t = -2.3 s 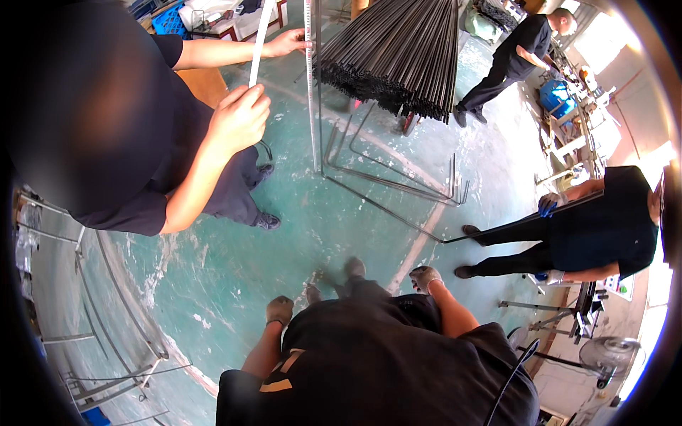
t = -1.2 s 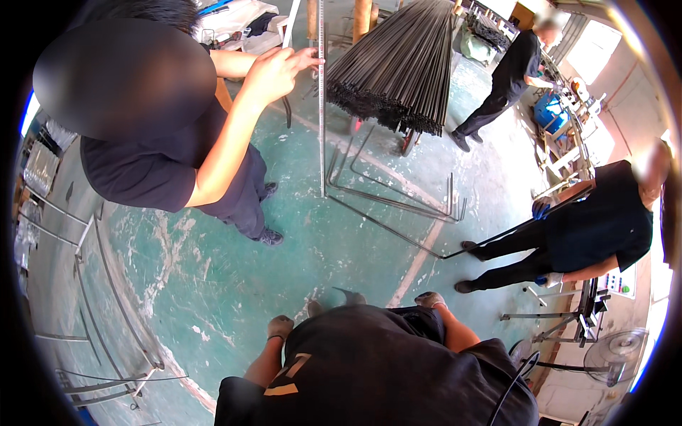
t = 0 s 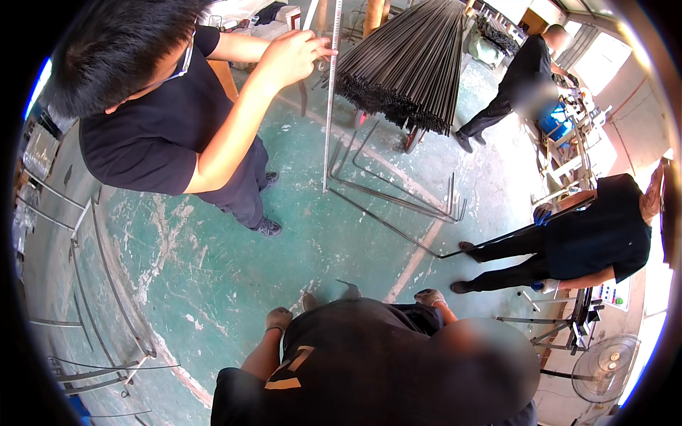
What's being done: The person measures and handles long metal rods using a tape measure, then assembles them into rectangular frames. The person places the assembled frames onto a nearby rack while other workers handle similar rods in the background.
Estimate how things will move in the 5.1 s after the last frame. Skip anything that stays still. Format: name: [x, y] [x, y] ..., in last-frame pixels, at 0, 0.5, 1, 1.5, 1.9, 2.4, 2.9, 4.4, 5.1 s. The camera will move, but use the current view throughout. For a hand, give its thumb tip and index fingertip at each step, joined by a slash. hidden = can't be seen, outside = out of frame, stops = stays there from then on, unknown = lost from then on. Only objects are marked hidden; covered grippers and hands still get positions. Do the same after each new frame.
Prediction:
left hand: [289, 312]/[288, 313] [289, 312]/[288, 312] [290, 313]/[288, 313] [289, 313]/[287, 313] [286, 315]/[285, 316] [282, 319]/[281, 320] [285, 335]/[283, 334] [298, 328]/[297, 329] [298, 329]/[296, 329]
right hand: [414, 296]/[417, 297] [416, 297]/[417, 298] [415, 298]/[417, 299] [415, 299]/[417, 299] [414, 304]/[414, 306] [413, 336]/[414, 336] [415, 328]/[414, 328] [410, 345]/[411, 342] [417, 346]/[417, 344]

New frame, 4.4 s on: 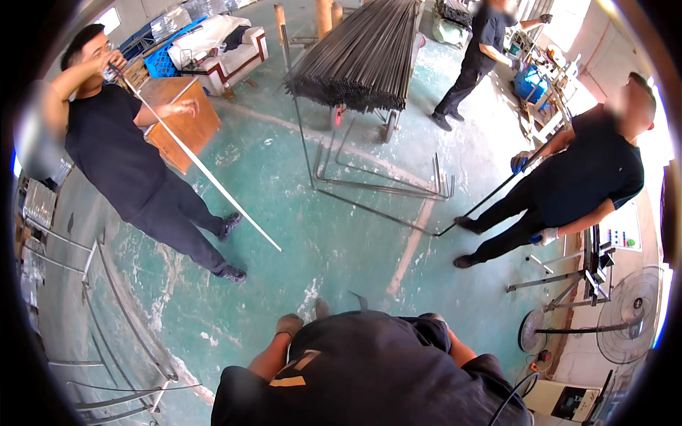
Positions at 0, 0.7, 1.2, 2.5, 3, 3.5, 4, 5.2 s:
pair of U-shaped bent black metal rods: [375, 212] [375, 212] [375, 212] [375, 212] [375, 212] [371, 137] [378, 150] [409, 128]
left hand: [299, 320]/[299, 321] [299, 321]/[298, 322] [307, 320]/[305, 321] [264, 166]/[264, 171] [271, 56]/[270, 55] [287, 56]/[287, 56] [286, 57]/[283, 59] [278, 55]/[272, 57]
right hand: [416, 323]/[417, 321] [422, 322]/[423, 320] [425, 321]/[427, 319] [389, 257]/[388, 261] [375, 198]/[380, 202] [373, 227]/[375, 234] [462, 185]/[465, 192] [547, 177]/[546, 181]

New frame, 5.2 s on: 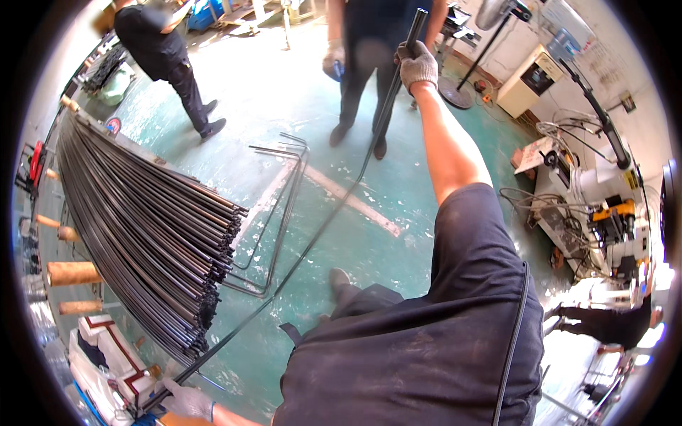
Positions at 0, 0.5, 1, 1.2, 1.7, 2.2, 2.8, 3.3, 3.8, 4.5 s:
pair of U-shaped bent black metal rods: [318, 236] [394, 357] outside outside outside outside outside outside outside outside
left hand: [161, 382]/[161, 384] [150, 362]/[140, 365] [221, 366]/[212, 359] [260, 339]/[255, 328] [465, 311]/[466, 306] [481, 274]/[475, 254] outside/[502, 418] outside outside outside
right hand: [399, 46]/[401, 48] [574, 202]/[573, 200] [572, 388]/[571, 387] [549, 421]/[550, 418] outside outside unknown

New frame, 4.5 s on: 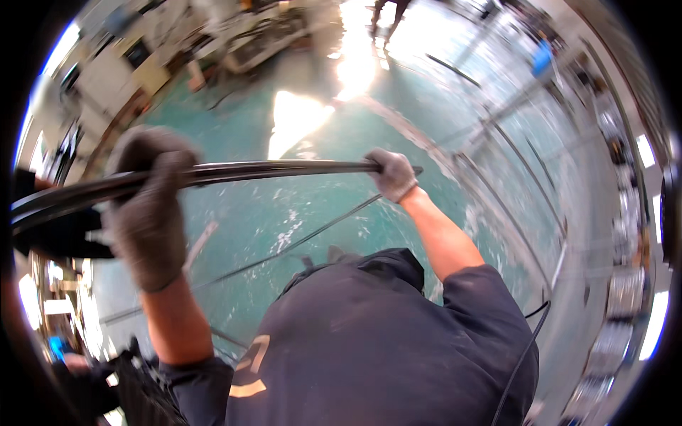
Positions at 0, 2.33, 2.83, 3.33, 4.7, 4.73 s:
pair of U-shaped bent black metal rods: [282, 168] [619, 147] [579, 84] [577, 94] [570, 102] [569, 101]
right hand: [366, 166]/[365, 162] [617, 144]/[618, 152] [612, 142]/[613, 142] [605, 140]/[606, 141] [587, 130]/[592, 124] [587, 129]/[592, 124]

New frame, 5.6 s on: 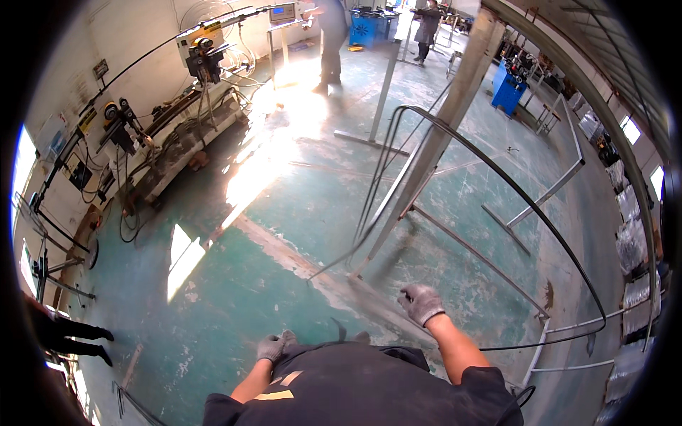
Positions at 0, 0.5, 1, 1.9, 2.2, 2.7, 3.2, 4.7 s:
left hand: [283, 340]/[279, 341] [222, 345]/[224, 346] [225, 352]/[231, 355] [178, 317]/[181, 320] [164, 288]/[167, 291] [156, 281]/[158, 285] [158, 278]/[159, 282] [170, 268]/[169, 272]
right hand: [401, 298]/[403, 291] [343, 327]/[349, 323] [321, 282]/[327, 283] [242, 247]/[251, 247] [209, 223]/[216, 225] [173, 233]/[184, 238] [185, 220]/[191, 227] [217, 219]/[227, 222]

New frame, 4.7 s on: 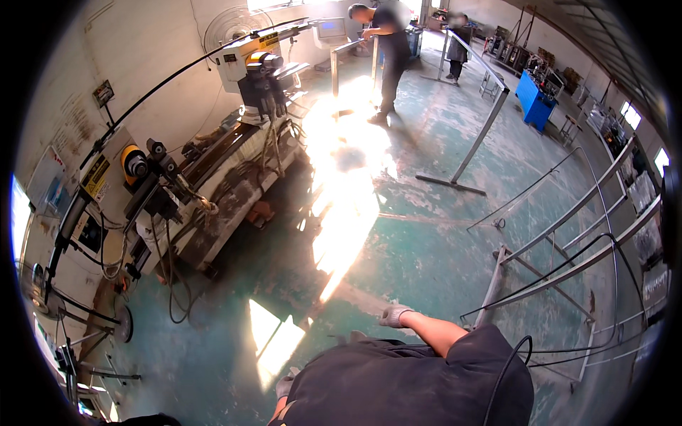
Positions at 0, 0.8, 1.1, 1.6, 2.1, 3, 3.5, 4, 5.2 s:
left hand: [299, 379]/[294, 380] [296, 368]/[297, 379] [303, 378]/[297, 376] [309, 390]/[307, 392] [312, 389]/[309, 391] [286, 372]/[287, 373] [217, 357]/[221, 358] [98, 287]/[97, 286] [59, 237]/[56, 233]
right hand: [380, 322]/[385, 319] [387, 322]/[391, 317] [391, 321]/[396, 322] [386, 317]/[391, 317] [387, 314]/[392, 314] [365, 299]/[370, 296] [228, 278]/[231, 273] [135, 227]/[134, 222] [135, 213]/[133, 210]

